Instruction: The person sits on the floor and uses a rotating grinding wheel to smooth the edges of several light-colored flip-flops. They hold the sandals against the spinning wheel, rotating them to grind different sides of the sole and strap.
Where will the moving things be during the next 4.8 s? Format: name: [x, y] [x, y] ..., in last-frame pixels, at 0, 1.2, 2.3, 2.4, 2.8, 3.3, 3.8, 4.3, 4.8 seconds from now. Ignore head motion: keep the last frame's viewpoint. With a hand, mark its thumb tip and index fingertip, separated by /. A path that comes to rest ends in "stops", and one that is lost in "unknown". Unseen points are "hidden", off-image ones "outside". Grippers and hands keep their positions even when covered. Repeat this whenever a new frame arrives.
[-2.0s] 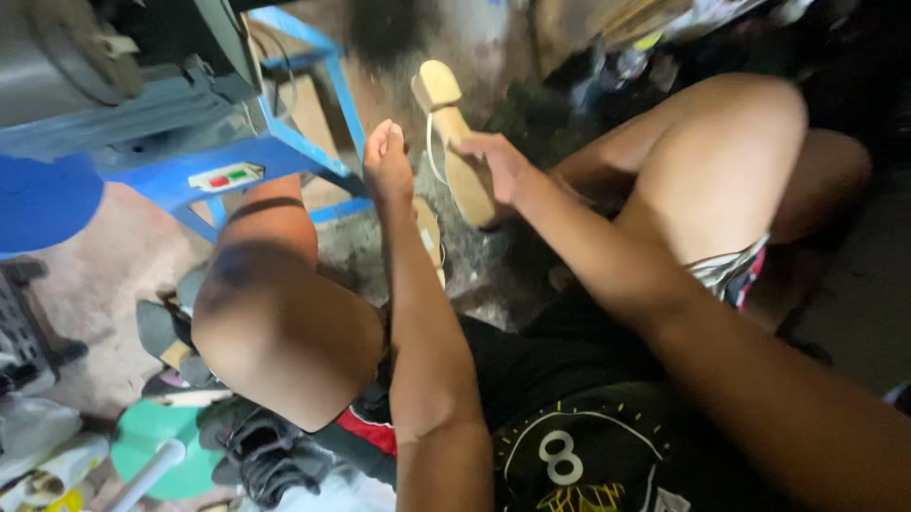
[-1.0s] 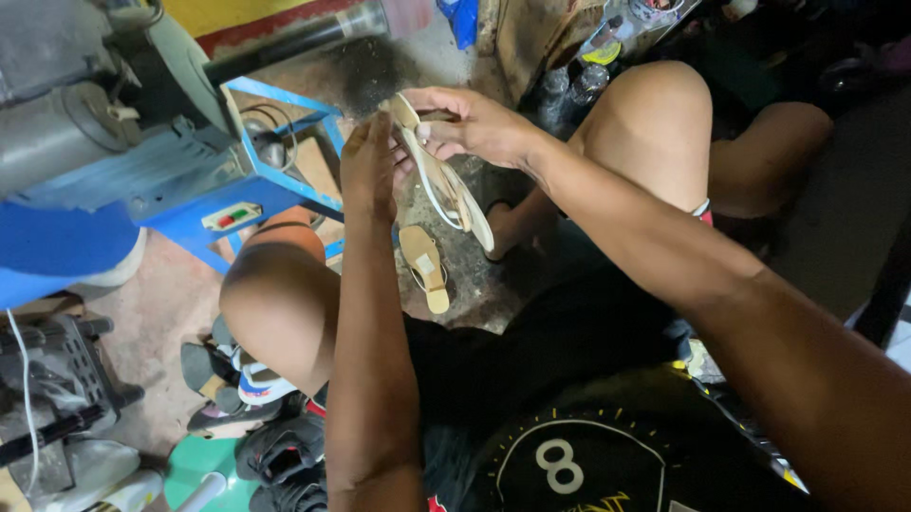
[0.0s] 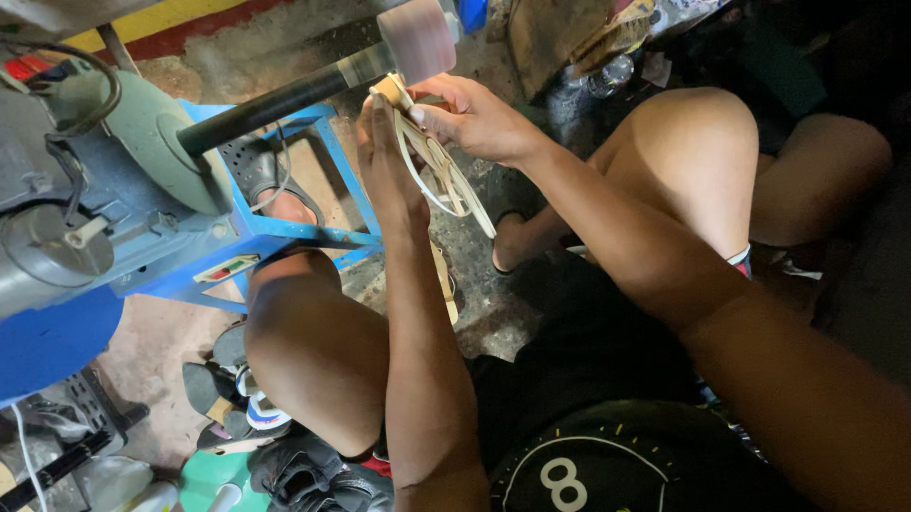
beige heeled sandal with white straps: [433, 156] [442, 149] [463, 170] [466, 165] [450, 154] [442, 147] [446, 147] [449, 151] [458, 161]
left hand: [371, 105]/[389, 92] [375, 87]/[396, 88] [406, 112]/[394, 98] [410, 109]/[394, 94] [387, 101]/[402, 95] [369, 91]/[394, 87] [374, 89]/[392, 83] [382, 92]/[404, 91] [393, 101]/[408, 93]
right hand: [411, 114]/[398, 102] [411, 96]/[409, 120] [432, 112]/[399, 101] [439, 92]/[410, 98] [422, 107]/[401, 96] [415, 99]/[422, 126] [416, 96]/[416, 121] [422, 100]/[405, 104] [437, 112]/[415, 93]

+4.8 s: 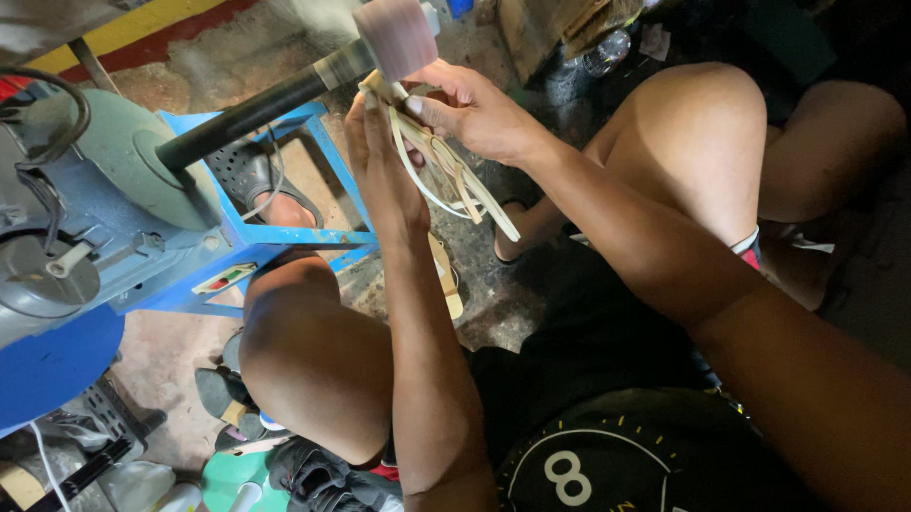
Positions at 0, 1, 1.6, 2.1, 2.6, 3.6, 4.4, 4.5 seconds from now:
beige heeled sandal with white straps: [440, 156] [435, 154] [435, 141] [439, 147] [440, 155] [466, 166] [434, 147] [436, 151]
left hand: [366, 100]/[383, 89] [364, 104]/[373, 90] [349, 87]/[369, 76] [361, 92]/[375, 83] [365, 103]/[376, 89] [407, 108]/[380, 88] [354, 97]/[377, 88] [355, 94]/[378, 84]
right hand: [414, 107]/[390, 88] [407, 104]/[388, 98] [399, 88]/[394, 115] [403, 92]/[389, 106] [414, 102]/[393, 92] [433, 111]/[396, 97] [401, 96]/[399, 116] [402, 98]/[399, 114]

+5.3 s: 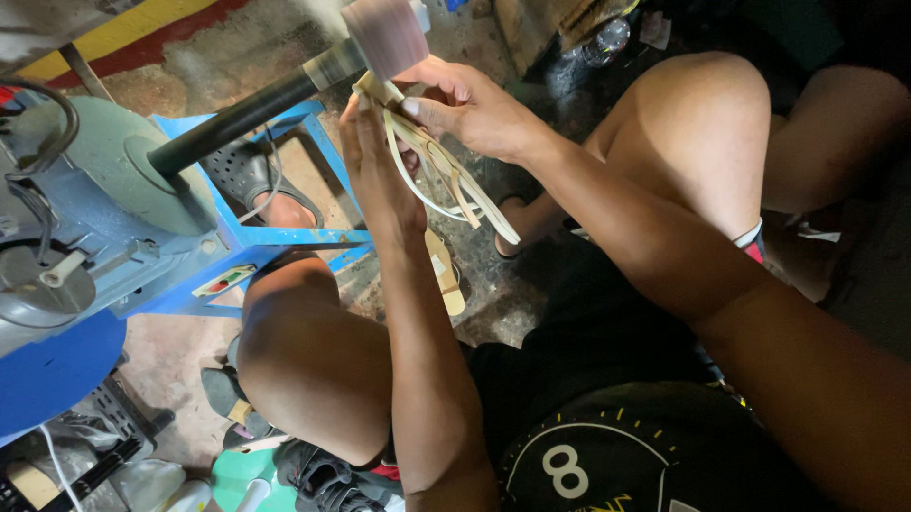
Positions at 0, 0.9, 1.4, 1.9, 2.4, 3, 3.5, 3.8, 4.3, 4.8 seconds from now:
beige heeled sandal with white straps: [437, 156] [458, 164] [450, 163] [439, 159] [441, 166] [435, 162] [429, 160] stops
left hand: [359, 107]/[373, 90] [393, 110]/[374, 90] [385, 109]/[371, 90] [370, 105]/[366, 86] [379, 113]/[365, 88] [386, 119]/[355, 89] [384, 114]/[358, 84] [386, 115]/[358, 86] [393, 120]/[357, 85] [379, 116]/[356, 89]
right hand: [409, 106]/[383, 85] [433, 110]/[396, 95] [403, 97]/[388, 96] [393, 95]/[375, 94] [400, 105]/[383, 92] [403, 106]/[384, 100] [397, 105]/[380, 96] [400, 107]/[380, 95] [405, 113]/[382, 90] [400, 105]/[384, 99]

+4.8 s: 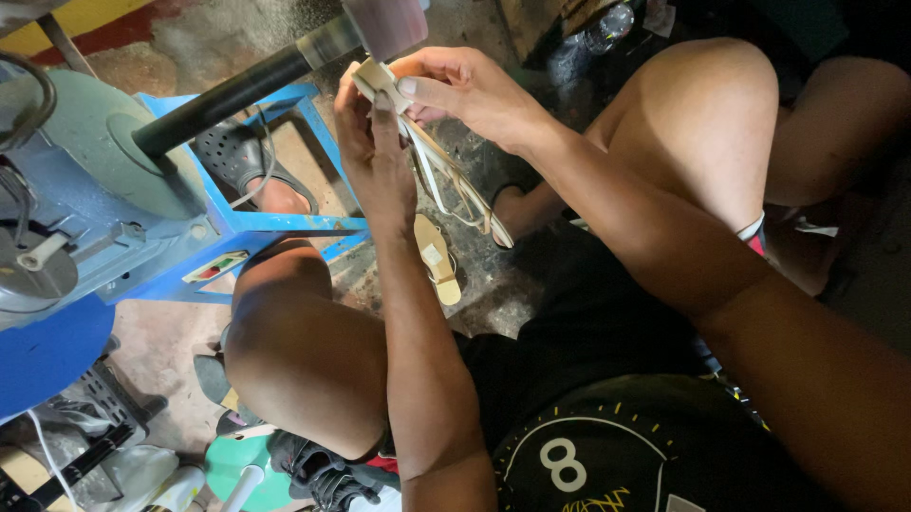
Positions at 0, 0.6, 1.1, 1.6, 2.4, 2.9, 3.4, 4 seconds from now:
beige heeled sandal with white straps: [428, 148] [424, 145] [427, 149] [425, 149] [418, 129] [421, 144] stops
left hand: [381, 101]/[357, 72] [375, 94]/[359, 66] [386, 100]/[361, 65] [390, 109]/[352, 67] [418, 121]/[363, 69] [372, 96]/[351, 70] [371, 93]/[352, 67] [378, 94]/[354, 67]

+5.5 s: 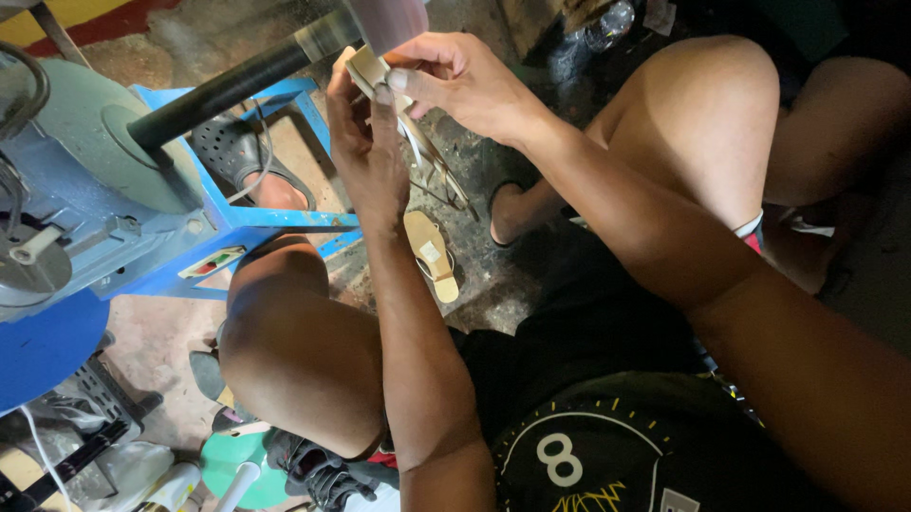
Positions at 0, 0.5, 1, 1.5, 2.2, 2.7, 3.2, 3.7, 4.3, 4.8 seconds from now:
beige heeled sandal with white straps: [411, 131] [412, 129] [406, 123] [408, 131] [408, 128] [401, 118] [397, 102] [390, 93] [382, 92] [380, 89]
left hand: [383, 88]/[352, 56] [389, 96]/[355, 61] [399, 106]/[349, 60] [382, 95]/[351, 63] [389, 99]/[350, 62] [401, 104]/[348, 60] [414, 119]/[364, 65] [415, 109]/[354, 64] [401, 99]/[347, 56] [402, 104]/[345, 59]
right hand: [396, 80]/[377, 69] [405, 85]/[379, 68] [404, 95]/[381, 68] [394, 84]/[374, 72] [399, 87]/[376, 69] [406, 96]/[383, 68] [413, 89]/[385, 66] [404, 91]/[384, 80] [388, 81]/[376, 79] [391, 86]/[374, 77]

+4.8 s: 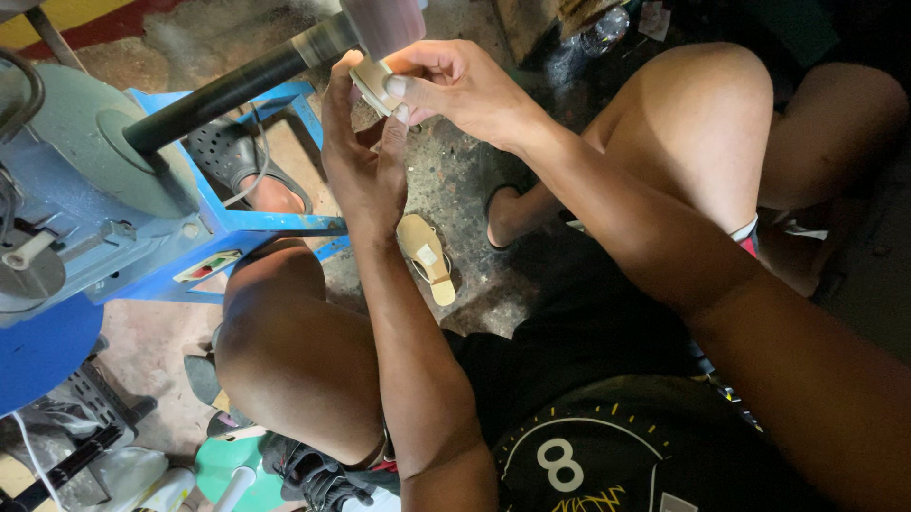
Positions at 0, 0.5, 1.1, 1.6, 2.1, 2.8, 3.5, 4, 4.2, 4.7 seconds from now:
left hand: [403, 107]/[347, 61] [396, 101]/[347, 54] [400, 104]/[347, 60] [409, 111]/[348, 56] [336, 104]/[332, 84] [331, 81]/[375, 76] [335, 85]/[371, 74] [340, 88]/[363, 69] stops
right hand: [393, 89]/[376, 79] [391, 85]/[380, 81] [394, 89]/[380, 80] [400, 101]/[379, 83] [400, 113]/[372, 74] [385, 81]/[370, 76] [391, 89]/[372, 72] [398, 97]/[377, 76] [399, 98]/[377, 74] [386, 91]/[364, 81]

